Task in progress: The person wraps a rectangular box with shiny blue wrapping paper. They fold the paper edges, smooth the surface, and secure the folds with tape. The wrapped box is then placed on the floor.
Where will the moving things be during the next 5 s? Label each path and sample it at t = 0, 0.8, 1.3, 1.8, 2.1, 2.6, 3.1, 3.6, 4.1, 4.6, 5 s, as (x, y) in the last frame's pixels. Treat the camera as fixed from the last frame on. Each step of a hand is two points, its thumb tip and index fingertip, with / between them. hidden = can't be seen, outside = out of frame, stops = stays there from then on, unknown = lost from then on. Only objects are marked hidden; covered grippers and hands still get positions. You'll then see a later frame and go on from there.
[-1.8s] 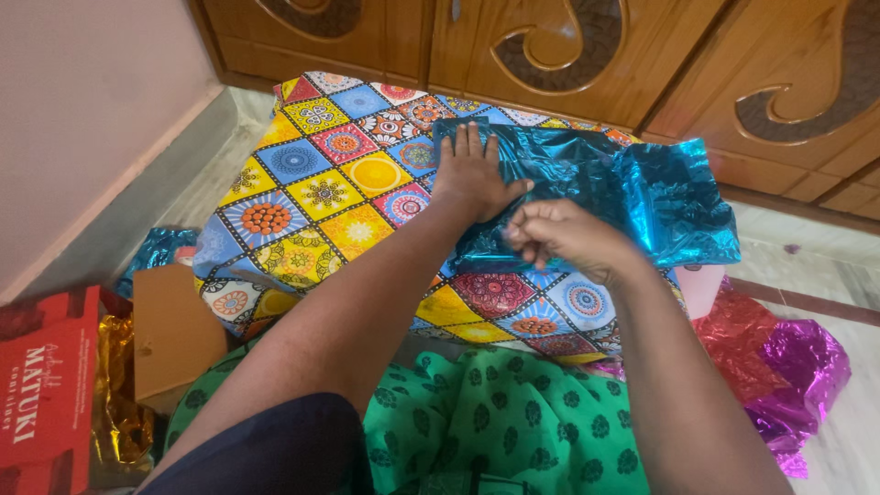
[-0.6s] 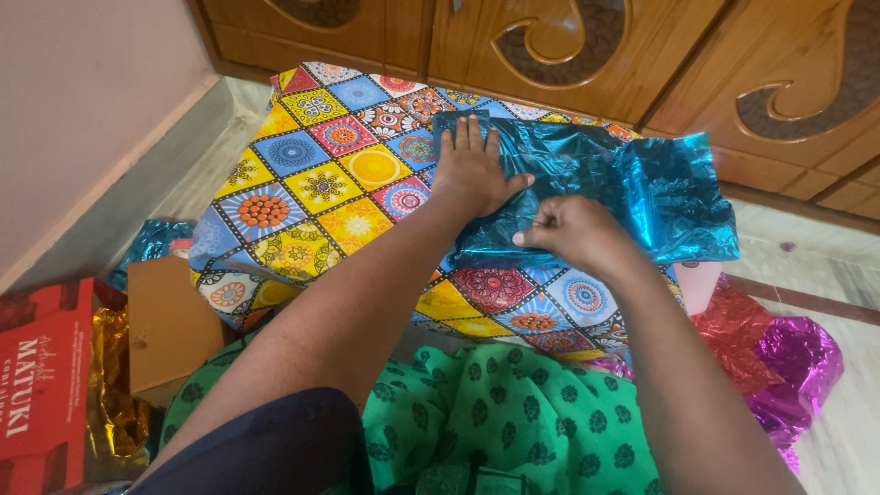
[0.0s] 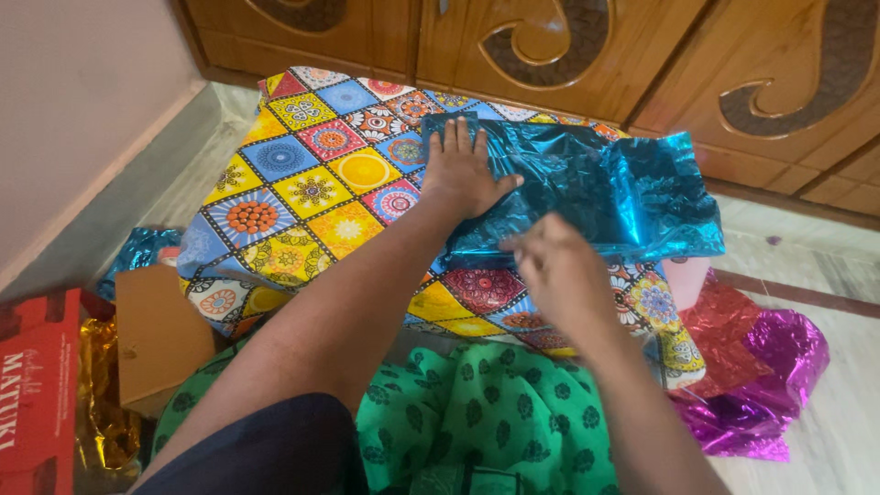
box wrapped in shiny blue paper: (536, 186) (538, 201) (542, 196) (543, 194) (505, 180) (491, 161) (498, 158) (486, 156) (484, 160) (490, 167) (497, 165)
left hand: (521, 178)/(479, 128) (477, 170)/(473, 143) (484, 164)/(471, 127) (450, 134)/(462, 125) (411, 162)/(397, 114) (437, 201)/(422, 210) (436, 205)/(427, 199) (452, 222)/(431, 186) (416, 195)/(405, 207) (424, 192)/(417, 187) (420, 193)/(414, 189)
right hand: (523, 258)/(508, 248) (527, 263)/(525, 236) (557, 276)/(533, 243) (531, 269)/(541, 246) (557, 239)/(563, 219) (482, 225)/(493, 194) (461, 247)/(479, 195) (522, 216)/(555, 179) (518, 220)/(547, 181) (517, 216)/(548, 176) (711, 256)/(702, 247)

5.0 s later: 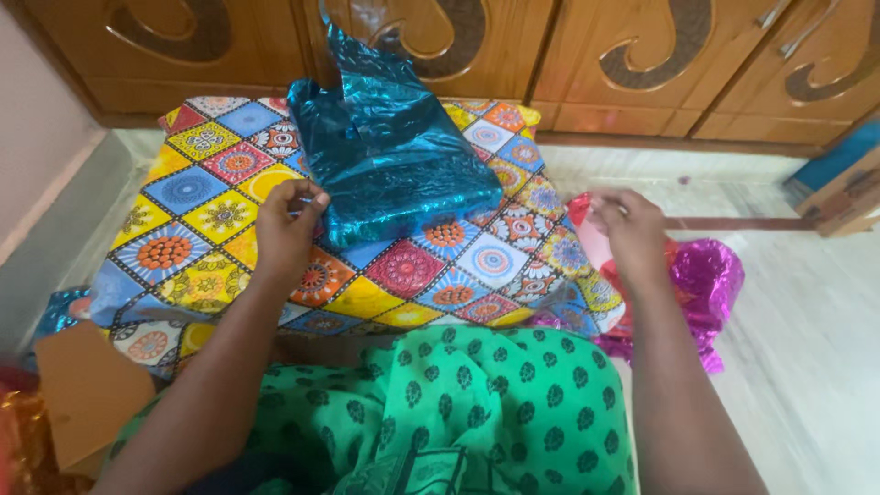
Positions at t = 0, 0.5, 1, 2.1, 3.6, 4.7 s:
box wrapped in shiny blue paper: (392, 158) (398, 157) (396, 156) (386, 158) (369, 154) (369, 154)
left hand: (326, 198)/(320, 196) (326, 199)/(320, 193) (325, 200)/(321, 194) (324, 200)/(320, 196) (279, 177)/(319, 194) (329, 198)/(324, 189)
right hand: (602, 202)/(595, 196) (588, 232)/(581, 234) (599, 224)/(587, 225) (628, 219)/(620, 216) (325, 184)/(338, 193) (331, 193)/(348, 193)

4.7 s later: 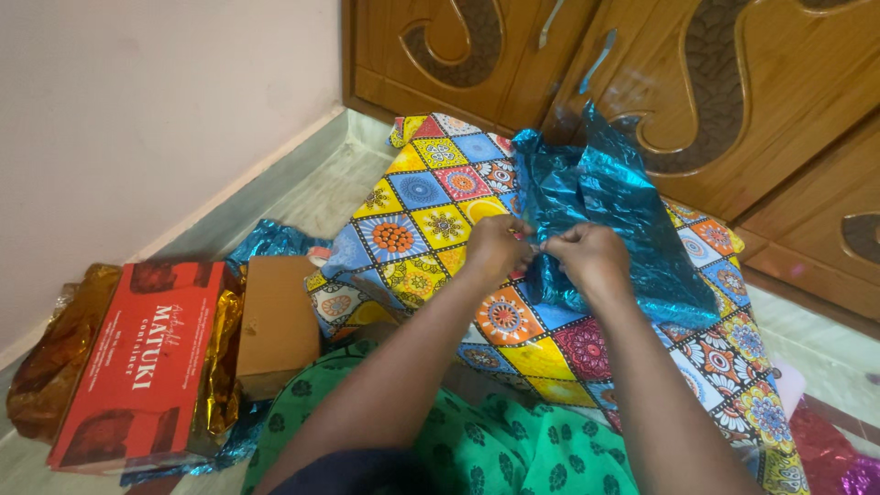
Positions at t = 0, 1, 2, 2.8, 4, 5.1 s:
box wrapped in shiny blue paper: (605, 227) (608, 225) (626, 250) (628, 244) (630, 246) (612, 234)
left hand: (532, 245)/(531, 235) (538, 248)/(534, 233) (556, 255)/(547, 234) (549, 254)/(546, 236) (555, 253)/(550, 233) (556, 259)/(540, 228)
right hand: (544, 244)/(557, 250) (623, 257)/(618, 253) outside/(770, 493) (773, 409)/(761, 404) (797, 422)/(782, 411) (800, 371)/(793, 369)

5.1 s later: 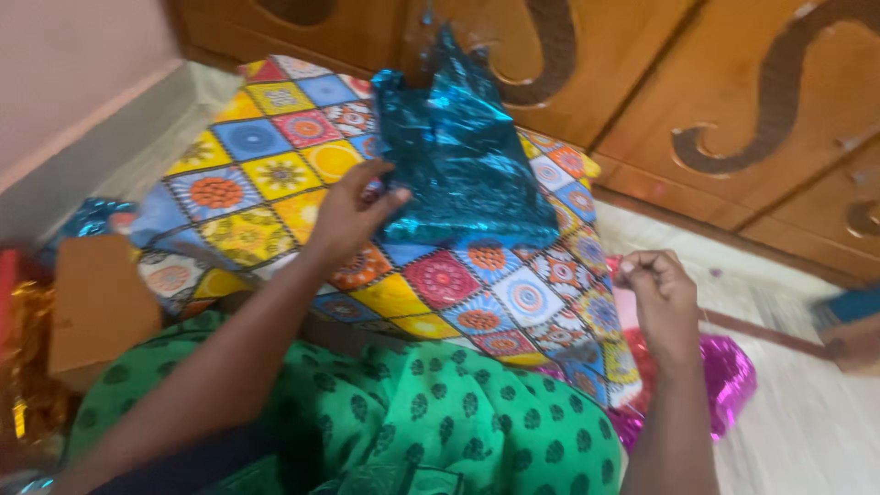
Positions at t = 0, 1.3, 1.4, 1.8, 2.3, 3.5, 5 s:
box wrapped in shiny blue paper: (458, 165) (452, 150) (452, 150) (452, 154) (464, 171) (528, 205) (449, 162)
left hand: (404, 197)/(389, 168) (451, 210)/(450, 182) (452, 209)/(451, 180) (454, 210)/(467, 187) (450, 193)/(456, 158) (420, 218)/(369, 206) (377, 280)/(341, 196)
right hand: (628, 268)/(624, 267) (473, 180)/(475, 172) (470, 181)/(473, 173) (473, 184)/(479, 162) (534, 175)/(544, 177) (493, 247)/(507, 248) (431, 277)/(436, 231)

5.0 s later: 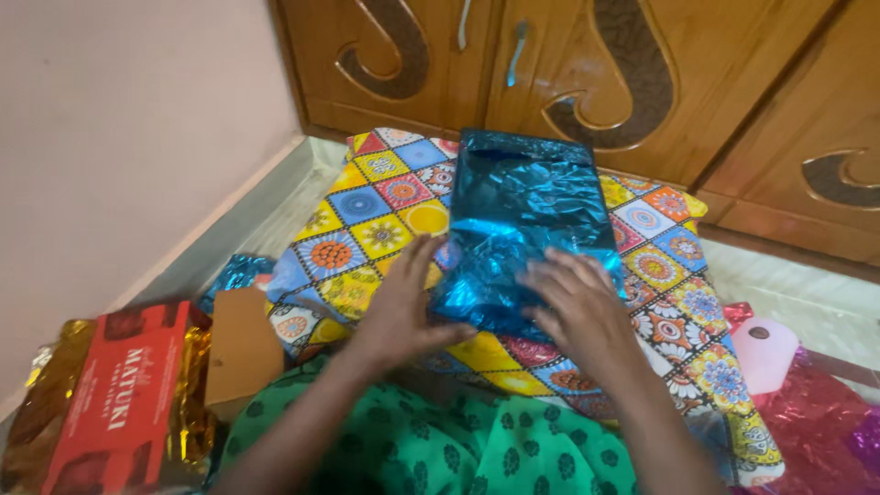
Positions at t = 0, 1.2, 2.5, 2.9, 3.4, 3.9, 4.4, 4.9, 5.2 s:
left hand: (461, 324)/(429, 246) (524, 253)/(547, 231) (531, 265)/(544, 232) (530, 263)/(544, 232) (409, 236)/(421, 220) (444, 264)/(449, 253) (469, 292)/(472, 245) (478, 305)/(482, 237) (467, 310)/(455, 240)
right hand: (514, 324)/(517, 278) (622, 275)/(624, 274) (577, 305)/(582, 268) (585, 312)/(577, 286) (590, 314)/(585, 280) (599, 314)/(593, 283) (596, 305)/(586, 280) (606, 313)/(594, 289) (646, 298)/(639, 287)

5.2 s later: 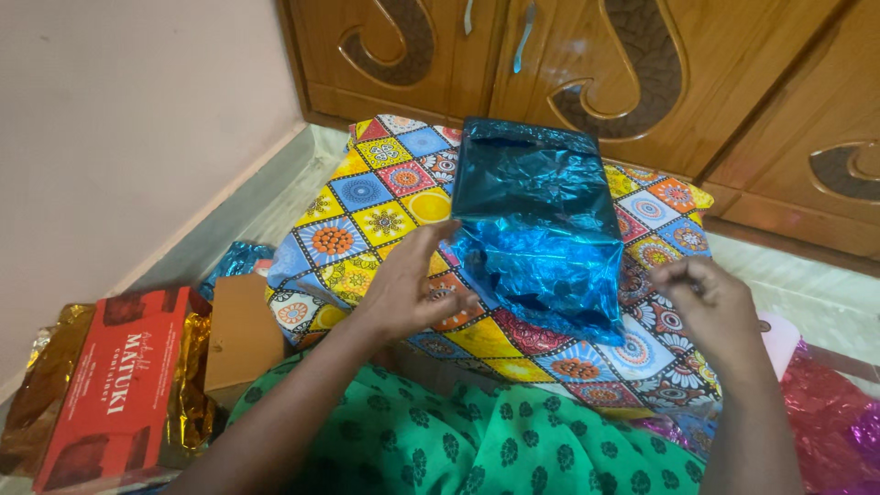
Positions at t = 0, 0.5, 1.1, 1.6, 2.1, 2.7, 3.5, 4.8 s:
left hand: (472, 298)/(460, 226) (445, 279)/(427, 256) (444, 220)/(443, 200) (466, 240)/(504, 215) (524, 247)/(547, 197) (532, 273)/(554, 198) (540, 264)/(554, 184) (525, 290)/(540, 272)
right hand: (653, 288)/(646, 278) (525, 290)/(524, 261) (471, 277)/(465, 239) (490, 277)/(492, 260) (526, 293)/(549, 285) (610, 260)/(632, 253) (563, 282)/(575, 255) (595, 270)/(591, 265)

